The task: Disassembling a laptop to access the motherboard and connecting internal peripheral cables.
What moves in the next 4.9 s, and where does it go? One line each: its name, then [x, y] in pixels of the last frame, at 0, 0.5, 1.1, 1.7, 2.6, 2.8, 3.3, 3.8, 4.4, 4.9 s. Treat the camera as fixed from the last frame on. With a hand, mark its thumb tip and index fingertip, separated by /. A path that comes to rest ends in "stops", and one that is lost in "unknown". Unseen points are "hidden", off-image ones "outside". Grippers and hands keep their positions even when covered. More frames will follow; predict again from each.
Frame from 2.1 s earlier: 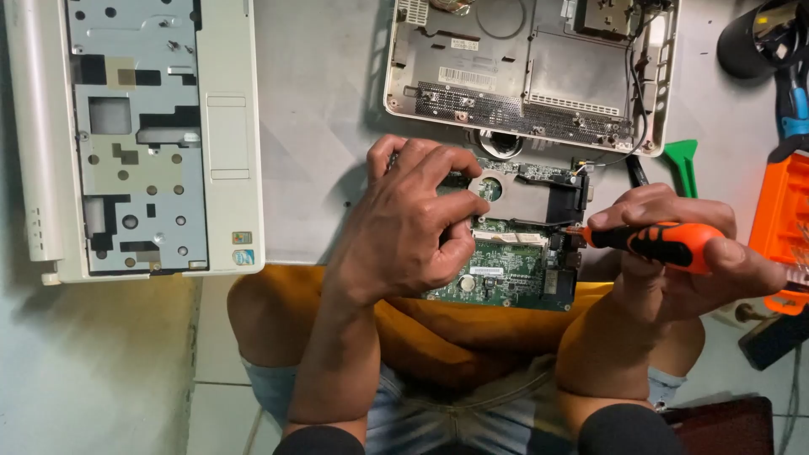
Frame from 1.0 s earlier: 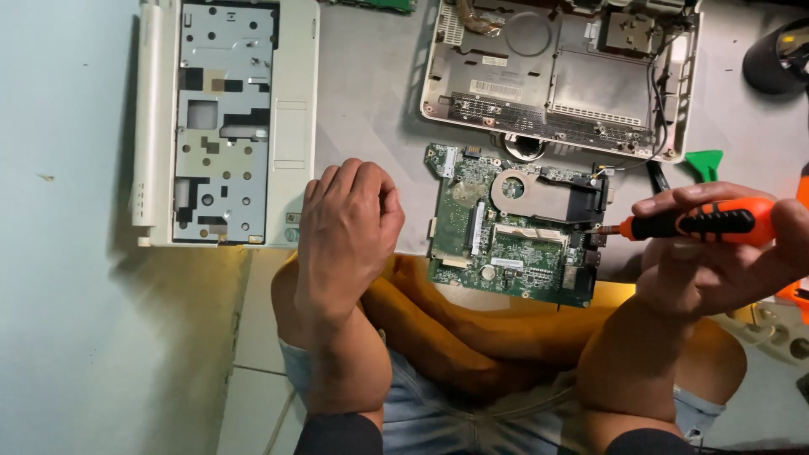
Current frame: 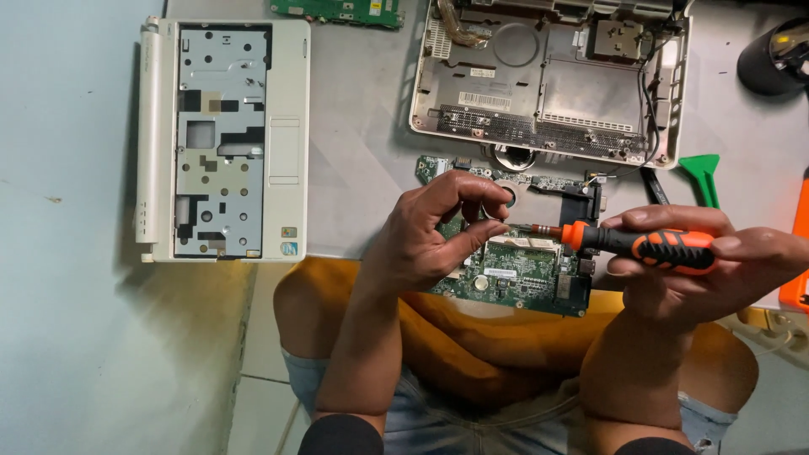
orange and black screwdriver: [635, 244] [637, 245] [631, 245] [628, 246] [620, 236] [638, 234] [593, 198] [563, 193] [568, 202] [558, 206]
left hand: [502, 233]/[505, 201] [495, 231]/[506, 220] [503, 242]/[515, 186] [501, 234]/[513, 183] [501, 228]/[521, 180] [505, 235]/[522, 175] [464, 218]/[500, 182] [469, 216]/[504, 183] [474, 214]/[507, 186] [471, 212]/[511, 189]
right hand: [611, 270]/[728, 249] [621, 276]/[731, 251] [611, 270]/[722, 246] [605, 278]/[710, 251] [602, 250]/[693, 217] [629, 250]/[721, 225] [597, 209]/[665, 177] [567, 199]/[621, 164] [550, 210]/[630, 182] [542, 228]/[577, 181]

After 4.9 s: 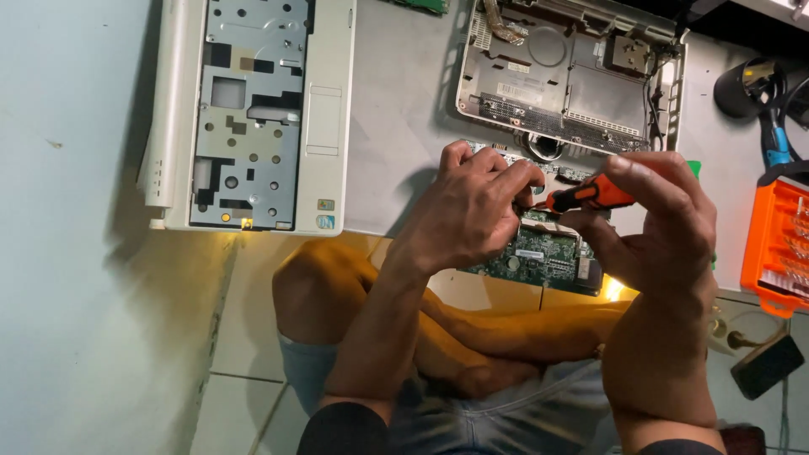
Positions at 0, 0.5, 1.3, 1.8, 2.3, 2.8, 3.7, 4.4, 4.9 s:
orange and black screwdriver: [589, 195] [598, 195] [609, 203] [617, 198] [610, 193] [606, 194] [592, 188] [698, 246] [692, 244]
left hand: [497, 202]/[540, 181] [497, 200]/[541, 181] [503, 183]/[533, 162] [505, 185]/[533, 162] [508, 183]/[534, 163] [507, 184]/[532, 164] [509, 185]/[533, 165] [536, 311]/[496, 298] [578, 322]/[550, 308]
right hand: [566, 217]/[616, 170] [563, 207]/[627, 149] [587, 213]/[624, 156] [590, 205]/[637, 154] [562, 208]/[624, 145] [558, 207]/[615, 143] [570, 210]/[608, 148] [695, 255]/[768, 197] [685, 258]/[744, 198]

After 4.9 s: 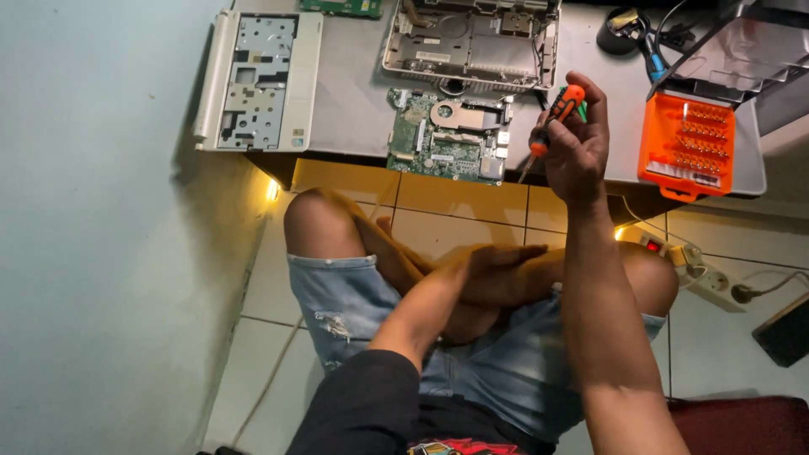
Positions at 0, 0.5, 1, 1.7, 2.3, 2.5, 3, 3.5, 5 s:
orange and black screwdriver: [555, 119] [546, 127] [531, 130] [542, 159] [538, 155] [539, 153] [538, 145] [541, 142] [524, 110]
left hand: [540, 247]/[527, 253] [505, 278]/[505, 271] [382, 125]/[376, 104] [382, 139]/[378, 116] [384, 145]/[385, 141] [383, 139]/[384, 135] [387, 139]/[389, 136] [390, 136]/[391, 136] [381, 96]/[368, 113]
right hand: [552, 129]/[574, 75] [545, 135]/[563, 82] [544, 149]/[554, 93] [554, 185]/[536, 176] [552, 178]/[539, 164] [553, 173]/[548, 129] [554, 167]/[563, 112] [555, 161]/[563, 109] [523, 158]/[535, 107]

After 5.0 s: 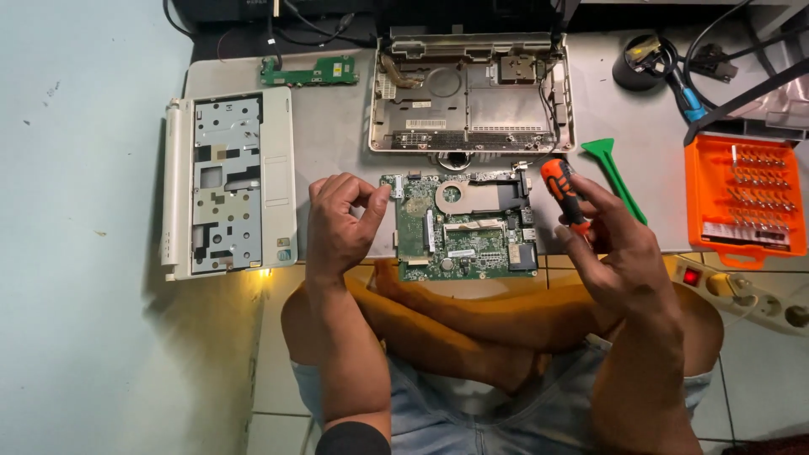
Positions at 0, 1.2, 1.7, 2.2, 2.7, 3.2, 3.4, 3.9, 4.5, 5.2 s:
orange and black screwdriver: [565, 197] [610, 200] [630, 183] [637, 192] stops
black tweezers: [535, 181] [535, 181] [535, 181] [535, 181] [603, 147] [638, 122] [634, 113] [566, 239] [511, 338] [767, 223]
left hand: [388, 192]/[374, 210] [385, 192]/[378, 201] [385, 190]/[378, 199] [383, 187]/[378, 194] [383, 190]/[375, 197] [383, 189]/[374, 196] [383, 188]/[374, 196] [411, 263]/[414, 231] [508, 344]/[514, 324] [342, 193]/[334, 183]
right hand: [564, 238]/[574, 181] [618, 231]/[637, 212] [617, 215]/[646, 194] [640, 128]/[625, 122] [644, 135]/[630, 131] [658, 135]/[669, 126] [643, 121]/[642, 116] [559, 261]/[560, 245] [537, 372]/[551, 350] [762, 239]/[777, 241]

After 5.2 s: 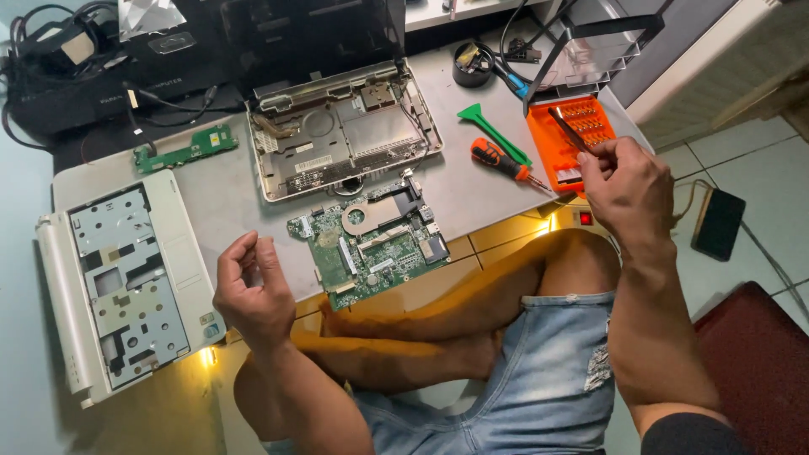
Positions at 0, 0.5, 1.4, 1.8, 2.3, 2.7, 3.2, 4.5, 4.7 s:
black tweezers: [573, 134] [569, 138] [566, 139] [563, 137] [559, 134] [562, 131] [563, 134] [562, 134] [556, 145]
left hand: [266, 243]/[255, 238] [272, 242]/[261, 237] [279, 241]/[268, 235] [281, 240]/[269, 236] [281, 239]/[269, 234] [282, 238]/[270, 233] [288, 238]/[277, 232] stops
right hand: [589, 157]/[598, 155] [581, 166]/[588, 155] [573, 171]/[584, 156] [570, 169]/[582, 159] [567, 171]/[576, 162] [570, 168]/[574, 160] [570, 166]/[573, 148] [567, 153]/[564, 137] [586, 145]/[575, 127]

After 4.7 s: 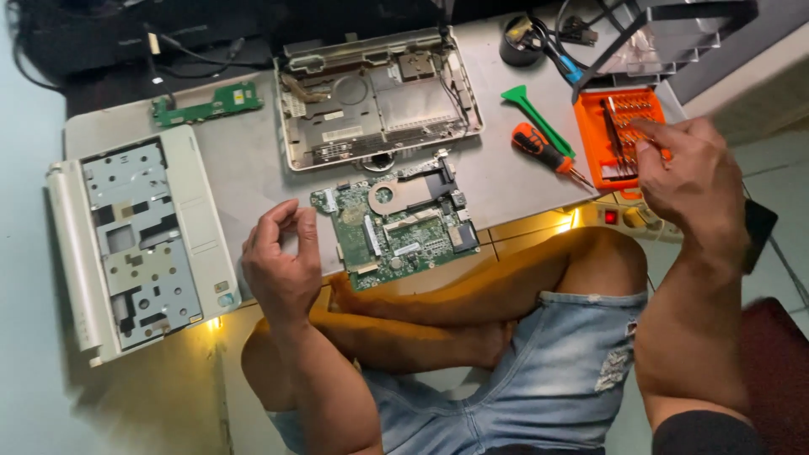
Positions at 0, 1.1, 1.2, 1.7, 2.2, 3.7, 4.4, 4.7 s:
left hand: [311, 215]/[295, 206] [306, 208]/[287, 193] [304, 211]/[293, 194] [317, 217]/[310, 195] [321, 220]/[315, 200] [382, 255]/[322, 194] [350, 220]/[314, 193] [335, 215]/[307, 192]
right hand: [651, 147]/[641, 123] [460, 163]/[453, 152] [467, 157]/[462, 149] [451, 179]/[439, 158] [436, 233]/[426, 193] [430, 209]/[422, 180] [454, 162]/[445, 145] [446, 163]/[435, 146]

